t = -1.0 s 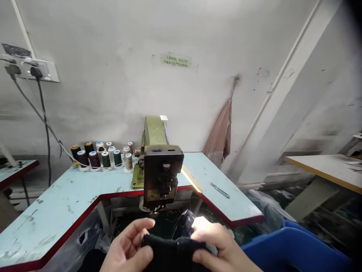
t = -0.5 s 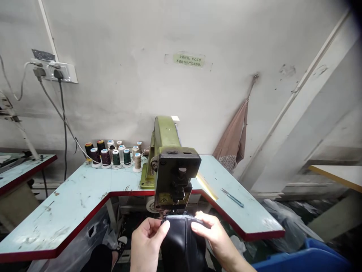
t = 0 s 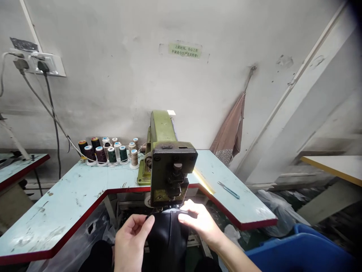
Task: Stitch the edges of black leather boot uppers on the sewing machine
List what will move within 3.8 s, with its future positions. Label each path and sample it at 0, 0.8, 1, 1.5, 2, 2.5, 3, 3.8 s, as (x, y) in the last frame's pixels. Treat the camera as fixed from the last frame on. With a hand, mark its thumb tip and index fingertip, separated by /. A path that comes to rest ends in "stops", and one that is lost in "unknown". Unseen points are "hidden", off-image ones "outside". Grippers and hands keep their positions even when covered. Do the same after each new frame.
black leather boot upper: (168, 240) (156, 243) (157, 244) (160, 246) (172, 245) (177, 245) (184, 246) (156, 247)
left hand: (154, 216)/(149, 222) (144, 211)/(139, 213) (145, 210)/(139, 211) (154, 212)/(146, 212) (152, 214)/(144, 225) (156, 218)/(149, 223) (160, 215)/(156, 220) (132, 208)/(128, 218)
right hand: (178, 215)/(181, 221) (168, 217)/(170, 218) (169, 217)/(168, 218) (164, 216)/(170, 218) (174, 219)/(183, 217) (179, 209)/(185, 211) (182, 203)/(186, 201) (171, 216)/(172, 214)

